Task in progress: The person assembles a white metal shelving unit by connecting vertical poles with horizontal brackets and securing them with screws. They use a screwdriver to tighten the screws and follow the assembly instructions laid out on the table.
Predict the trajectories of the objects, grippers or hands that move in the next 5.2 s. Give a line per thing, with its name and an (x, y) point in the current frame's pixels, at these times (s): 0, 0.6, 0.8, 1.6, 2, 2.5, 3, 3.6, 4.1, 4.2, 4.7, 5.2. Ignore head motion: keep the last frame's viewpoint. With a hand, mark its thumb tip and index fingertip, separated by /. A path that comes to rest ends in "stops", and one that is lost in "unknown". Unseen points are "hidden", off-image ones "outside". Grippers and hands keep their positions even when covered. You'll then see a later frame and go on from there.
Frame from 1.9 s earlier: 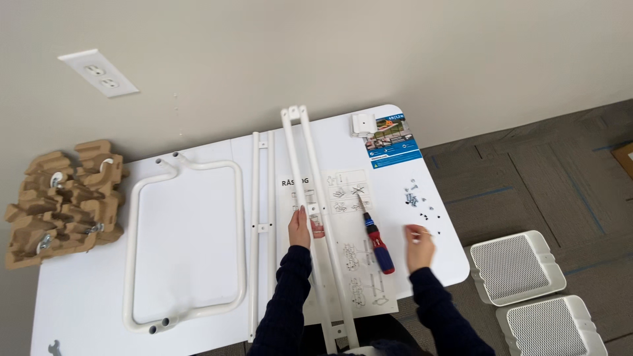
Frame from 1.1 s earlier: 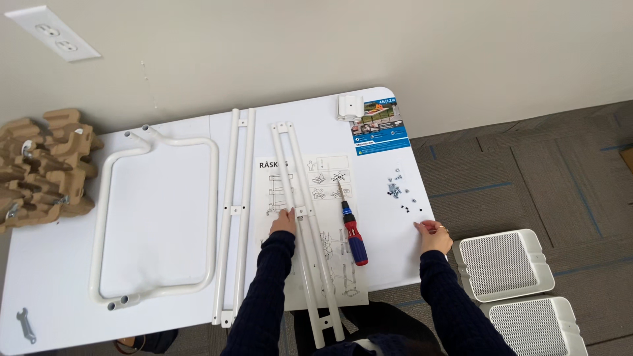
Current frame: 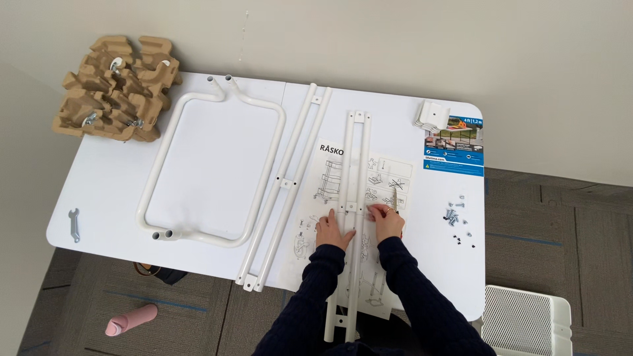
white double-pole side frame: (352, 208) (350, 207) (352, 203) (364, 183) (381, 210) (408, 213) (411, 210) (417, 195) (417, 195) (422, 200) (410, 194) (418, 190)
left hand: (354, 231)/(331, 209) (349, 217)/(342, 207) (339, 197)/(343, 199) (342, 167)/(359, 170) (356, 183)/(372, 202) (378, 185)/(404, 201) (388, 178)/(415, 196) (400, 173)/(415, 171) (399, 174)/(421, 174) (401, 178)/(429, 181) (391, 181)/(404, 176) (393, 182)/(402, 173)
right hand: (369, 208)/(369, 206) (355, 198)/(356, 195) (354, 190)/(355, 189) (377, 153)/(370, 158) (402, 182)/(397, 189) (451, 181)/(439, 186) (424, 211)/(428, 209) (418, 204)/(422, 196) (415, 215)/(408, 200) (416, 224)/(404, 205) (410, 229)/(413, 201) (414, 232)/(424, 194)

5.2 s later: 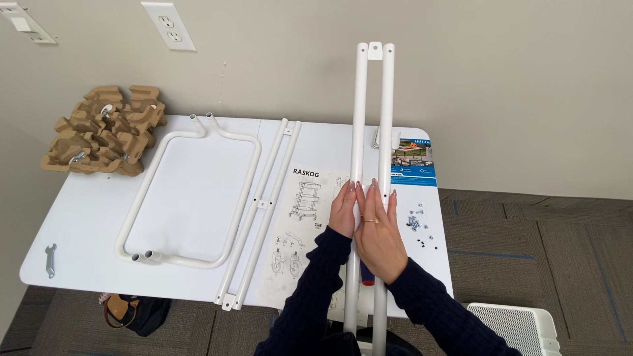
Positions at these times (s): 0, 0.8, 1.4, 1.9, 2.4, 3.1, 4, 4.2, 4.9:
white double-pole side frame: (370, 194) (372, 190) (359, 190) (332, 190) (343, 192) (362, 189) (363, 188) (362, 190) (373, 192)
red and blue screwdriver: (366, 267) (366, 267) (366, 267) (366, 240) (446, 182) (409, 185) (392, 212) (395, 222) (427, 232)
small black screw: hidden hidden (346, 192) (320, 192) (331, 194) (350, 187) (351, 188) (350, 190) (361, 191)
left hand: (348, 188)/(356, 182) (354, 183)/(364, 177) (340, 182)/(355, 177) (316, 186)/(327, 179) (327, 184)/(340, 183) (347, 180)/(351, 177) (350, 179)/(350, 180) (348, 180)/(349, 180) (359, 186)/(360, 182)
right hand: (364, 222)/(364, 185) (374, 224)/(369, 184) (386, 260)/(394, 247) (370, 265)/(378, 257) (485, 197)/(506, 180) (447, 172)/(461, 159) (404, 205)/(391, 182) (405, 206)/(404, 185) (385, 187)/(412, 177)

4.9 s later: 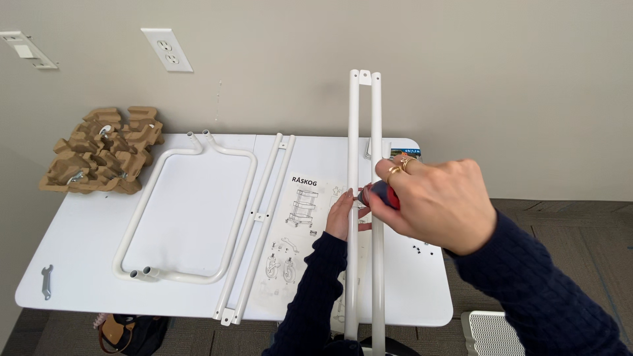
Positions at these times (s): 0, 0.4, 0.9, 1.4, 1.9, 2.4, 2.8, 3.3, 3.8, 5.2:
red and blue screwdriver: (379, 196) (376, 199) (381, 183) (376, 189) (396, 173) (430, 181) (483, 195) (453, 194) (459, 198) (416, 204)
left hand: (351, 194)/(352, 191) (349, 192)/(351, 190) (350, 193)/(353, 189) (346, 195)/(347, 189) (345, 187)/(361, 185) (353, 191)/(352, 194) (352, 192)/(361, 188) (344, 181)/(357, 193) (355, 182)/(371, 185) (352, 184)/(360, 189)
right hand: (371, 188)/(395, 178) (374, 207)/(377, 186) (366, 154)/(397, 165) (373, 196)/(397, 179) (410, 158)/(425, 142) (467, 158)/(490, 146) (569, 142)/(586, 136) (530, 144)/(530, 147) (567, 177)/(564, 182) (457, 235)/(454, 199)

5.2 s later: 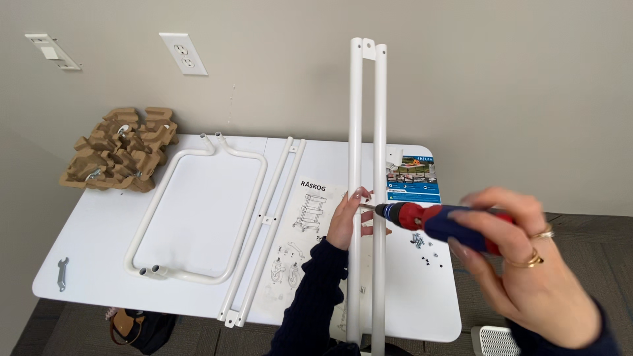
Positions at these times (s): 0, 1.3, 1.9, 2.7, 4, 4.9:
red and blue screwdriver: (425, 219) (463, 215) (492, 219) (400, 239) (454, 245) (453, 242)
small black screw: (359, 205) (355, 211) (354, 208) (344, 213) (353, 206) (358, 210)
left hand: (361, 192)/(370, 198) (355, 203)/(362, 196) (365, 212)/(371, 194) (340, 197)/(362, 204) (352, 193)/(368, 194) (355, 198)/(372, 199)
right hand: (468, 253)/(467, 217) (515, 196)/(500, 206) (495, 258)/(473, 237) (395, 260)/(401, 252) (475, 264)/(478, 235) (478, 262)/(474, 230)

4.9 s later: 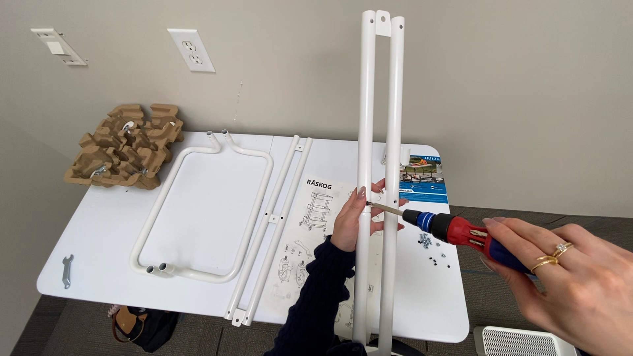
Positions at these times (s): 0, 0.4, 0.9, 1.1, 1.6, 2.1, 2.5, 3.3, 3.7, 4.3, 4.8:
white double-pole side frame: (378, 201) (379, 199) (373, 199) (371, 200) (383, 203) (374, 202) (367, 203) (336, 227) stops
red and blue screwdriver: (467, 233) (457, 227) (448, 220) (438, 223) (437, 209) (413, 203) (396, 194) (342, 202) (340, 210) (335, 213) (329, 209)
left hand: (365, 191)/(382, 192) (367, 190)/(383, 192) (365, 188)/(376, 190) (364, 187)/(377, 189) (374, 189)/(385, 196) (363, 191)/(378, 194) (358, 192)/(367, 194) (327, 216)/(333, 220) (340, 251)/(327, 236) (342, 247)/(324, 230) (340, 215)/(328, 196)
right hand: (491, 253)/(488, 220) (498, 243)/(479, 218) (470, 250)/(490, 216) (473, 243)/(472, 217) (478, 210)/(494, 206) (446, 219)/(439, 188) (412, 206)/(414, 168) (348, 201)/(346, 187) (343, 211)/(340, 199) (334, 213)/(339, 200) (333, 204)/(330, 196)

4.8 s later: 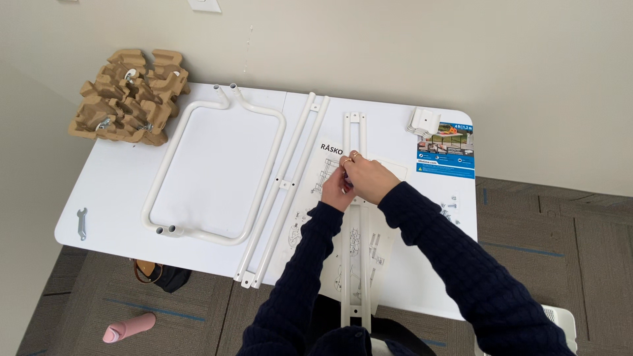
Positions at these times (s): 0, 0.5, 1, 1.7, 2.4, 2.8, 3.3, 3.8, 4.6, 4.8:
red and blue screwdriver: (347, 182) (343, 179) (345, 182) (352, 178) (350, 185) (427, 161) (495, 282) (457, 300) (429, 274) (427, 278)
small black screw: hidden hidden hidden hidden hidden hidden (435, 225) (433, 222) (363, 201) (362, 200)
left hand: (358, 188)/(347, 166) (357, 187)/(342, 170) (356, 188)/(346, 171) (361, 185)/(347, 169) (363, 194)/(349, 176) (354, 210)/(346, 199) (434, 226)/(432, 216) (433, 220)/(429, 218) (362, 201)/(360, 200) (361, 201)/(361, 198)
right hand: (352, 178)/(350, 168) (339, 178)/(351, 163) (345, 181)/(350, 172) (342, 178)/(363, 157) (346, 176)/(360, 161) (459, 161)/(463, 167) (495, 311)/(479, 292) (463, 332)/(453, 316) (443, 305)/(429, 295) (441, 309)/(427, 296)

